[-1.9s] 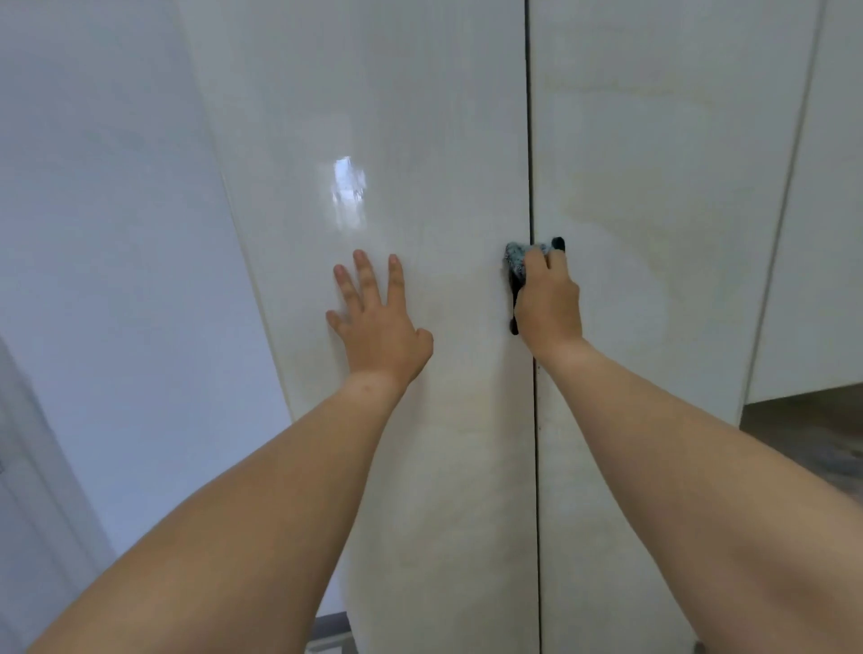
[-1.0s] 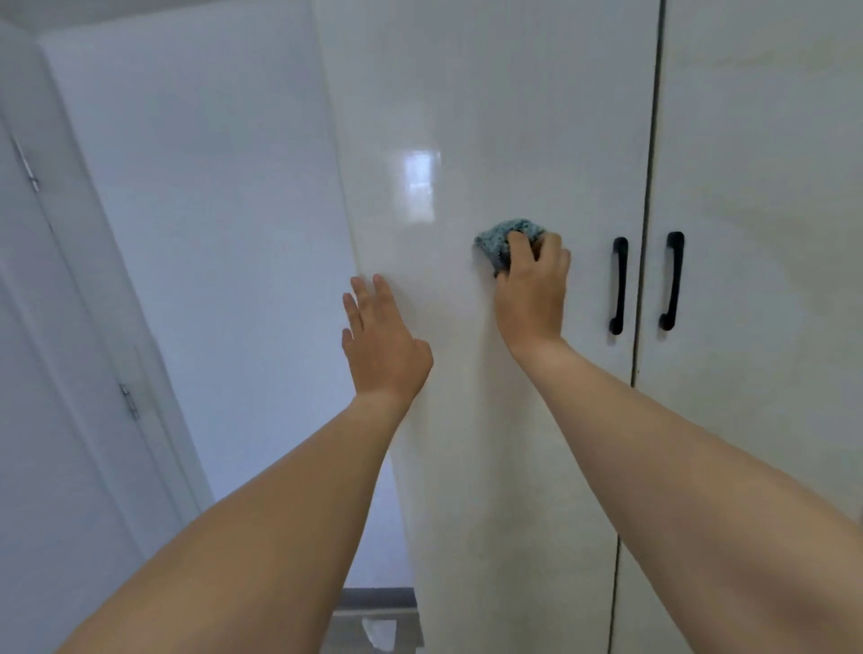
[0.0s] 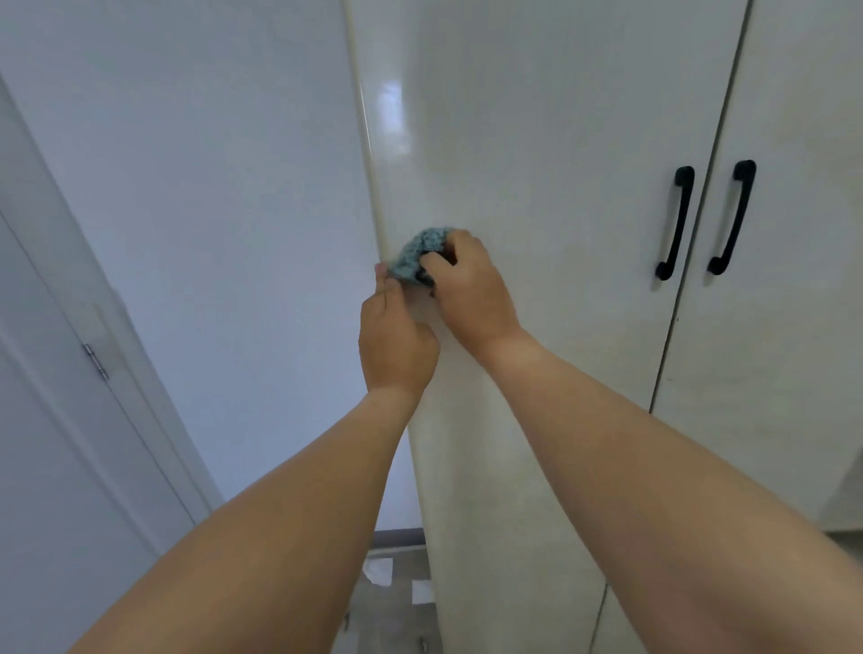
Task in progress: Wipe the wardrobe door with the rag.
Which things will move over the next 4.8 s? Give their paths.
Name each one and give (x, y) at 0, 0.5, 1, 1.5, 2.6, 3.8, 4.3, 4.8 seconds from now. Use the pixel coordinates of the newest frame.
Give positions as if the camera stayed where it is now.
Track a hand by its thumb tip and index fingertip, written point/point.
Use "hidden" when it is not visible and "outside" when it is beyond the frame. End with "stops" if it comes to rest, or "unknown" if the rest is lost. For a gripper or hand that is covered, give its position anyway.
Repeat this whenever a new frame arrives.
blue-grey rag: (423, 255) (427, 271) (450, 156) (608, 231) (659, 344) (526, 307) (428, 293) (453, 333)
left hand: (409, 322)/(401, 271) (456, 311)/(431, 283) (439, 339)/(407, 278) (500, 331)/(477, 259) (646, 361)/(650, 340) (455, 378)/(422, 330) (443, 381)/(421, 346) (437, 395)/(416, 352)
right hand: (434, 268)/(432, 259) (423, 280)/(428, 270) (444, 197)/(450, 176) (616, 227)/(613, 216) (671, 329)/(660, 317) (505, 314)/(514, 286) (430, 321)/(416, 285) (466, 352)/(439, 322)

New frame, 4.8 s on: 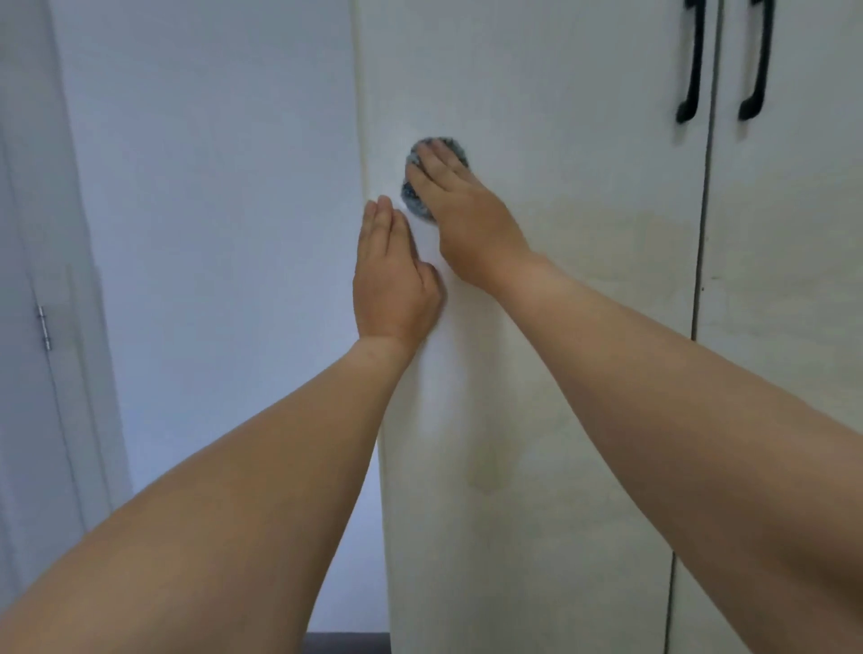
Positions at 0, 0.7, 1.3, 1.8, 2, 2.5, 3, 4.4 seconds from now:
blue-grey rag: (433, 173) (682, 197) (443, 185) (634, 266) (678, 270) (390, 286) (374, 274) (471, 369)
left hand: (409, 259)/(387, 205) (443, 265)/(395, 213) (442, 337)/(387, 276) (438, 340)/(389, 284) (435, 355)/(396, 305) (440, 378)/(408, 321) (428, 374)/(400, 324) (414, 417)/(385, 361)
right hand: (449, 203)/(417, 157) (664, 238)/(696, 176) (435, 223)/(433, 158) (633, 304)/(639, 245) (659, 299)/(697, 242) (394, 313)/(373, 263) (382, 307)/(355, 260) (478, 408)/(454, 361)

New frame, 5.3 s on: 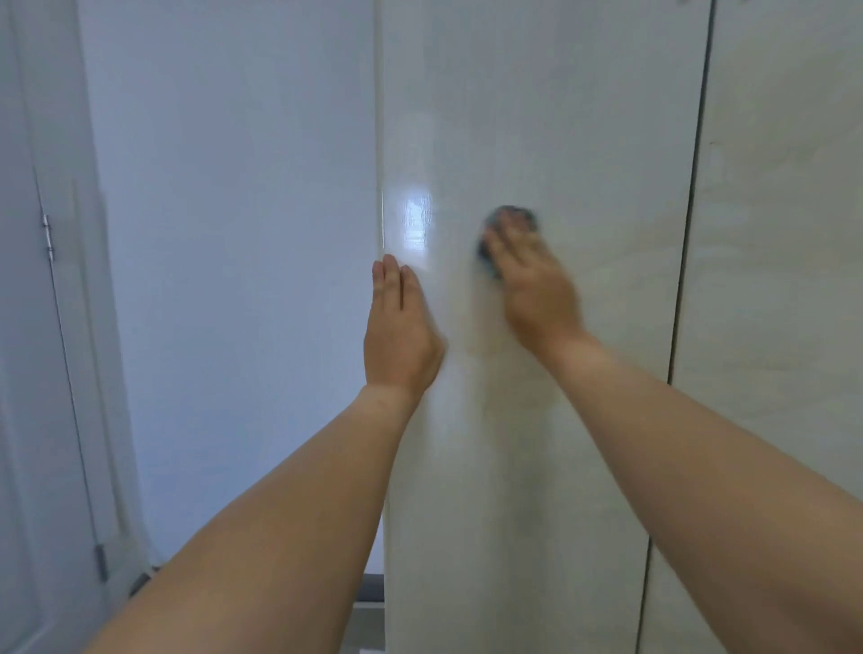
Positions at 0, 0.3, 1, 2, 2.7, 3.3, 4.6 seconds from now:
blue-grey rag: (506, 239) (479, 245) (390, 287) (531, 332) (572, 364) (388, 344) (513, 337)
left hand: (401, 321)/(395, 267) (441, 339)/(420, 292) (380, 362)/(363, 318) (399, 414)/(389, 355) (422, 437)/(393, 380) (369, 449)/(359, 394) (409, 461)/(388, 394)
right hand: (516, 263)/(499, 227) (472, 273)/(477, 230) (376, 316)/(374, 273) (538, 365)/(530, 320) (576, 395)/(576, 353) (396, 366)/(379, 338) (507, 374)/(514, 321)

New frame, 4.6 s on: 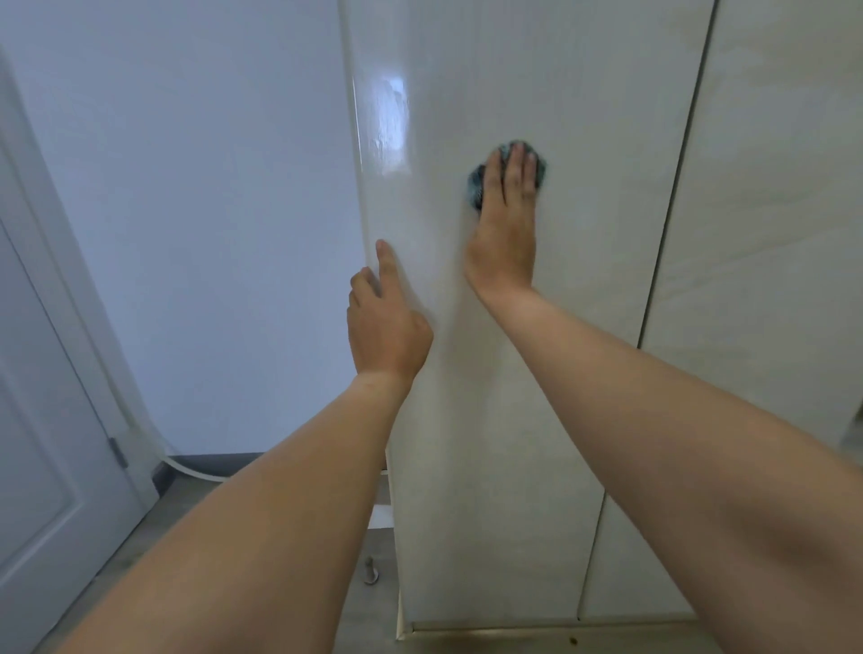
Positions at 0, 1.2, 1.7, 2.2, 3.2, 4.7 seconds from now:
blue-grey rag: (506, 174) (382, 260) (510, 269) (612, 320) (529, 372) (562, 399)
left hand: (400, 313)/(373, 247) (381, 350)/(383, 318) (417, 381)/(366, 334) (437, 377)/(381, 329) (409, 393)/(378, 333) (470, 402)/(390, 359)
right hand: (499, 217)/(507, 155) (388, 297)/(371, 251) (505, 306)/(509, 257) (599, 341)/(627, 304) (525, 403)/(535, 359) (570, 409)/(578, 400)

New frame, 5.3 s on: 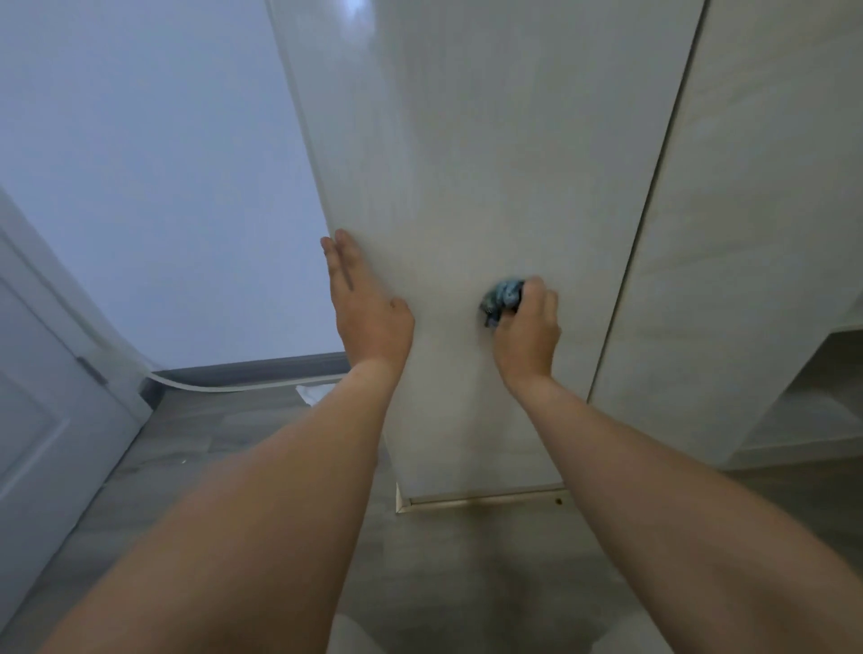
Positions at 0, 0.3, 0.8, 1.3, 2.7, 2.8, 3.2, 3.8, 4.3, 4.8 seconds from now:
blue-grey rag: (503, 301) (414, 257) (340, 261) (471, 328) (410, 393) (405, 382) (390, 366) (397, 400) (437, 412) (471, 413)
left hand: (384, 301)/(334, 233) (345, 310)/(323, 259) (354, 336)/(356, 319) (406, 358)/(339, 313) (361, 375)/(369, 384) (373, 382)/(383, 396) (384, 379)/(382, 380) (385, 408)/(387, 405) (421, 420)/(419, 414) (453, 421)/(451, 413)
right hand: (518, 313)/(522, 294) (435, 273)/(432, 249) (360, 275)/(354, 255) (479, 340)/(488, 323) (425, 397)/(422, 394) (406, 394)/(407, 386) (400, 372)/(399, 366) (406, 406)/(410, 412) (443, 421)/(446, 422) (472, 419)/(477, 422)

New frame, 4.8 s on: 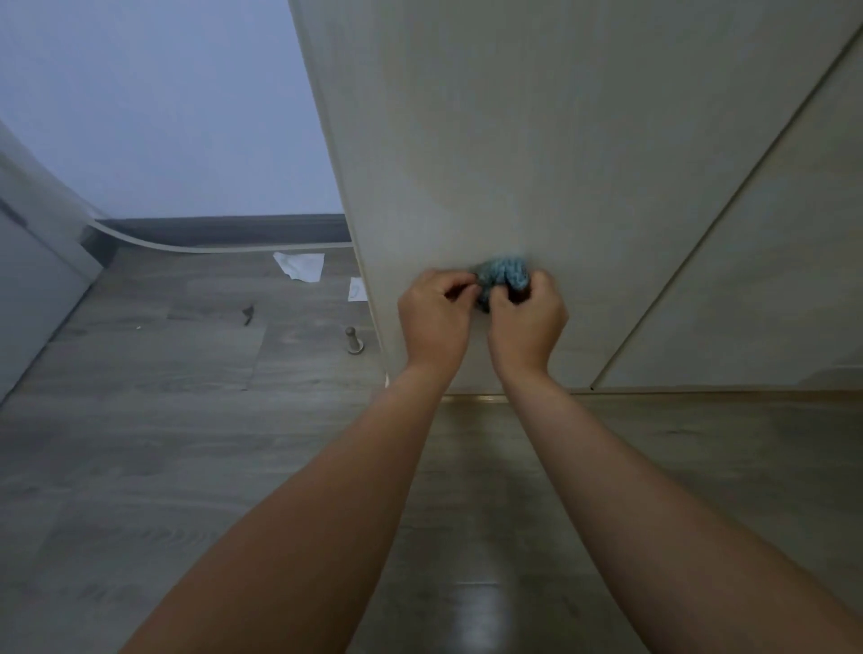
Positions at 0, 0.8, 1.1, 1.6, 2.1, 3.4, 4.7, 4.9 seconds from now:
blue-grey rag: (500, 281) (442, 187) (524, 322) (560, 310) (615, 321) (432, 354) (443, 390) (464, 357)
left hand: (472, 291)/(470, 280) (415, 219)/(416, 213) (501, 335)/(498, 322) (535, 320)/(538, 312) (594, 335)/(589, 318) (425, 377)/(419, 352) (434, 411)/(436, 388) (448, 367)/(447, 355)
right hand: (501, 290)/(508, 294) (452, 200)/(460, 212) (527, 327)/(529, 336) (562, 320)/(568, 312) (620, 327)/(624, 325) (426, 358)/(429, 351) (445, 391)/(446, 393) (457, 360)/(457, 365)

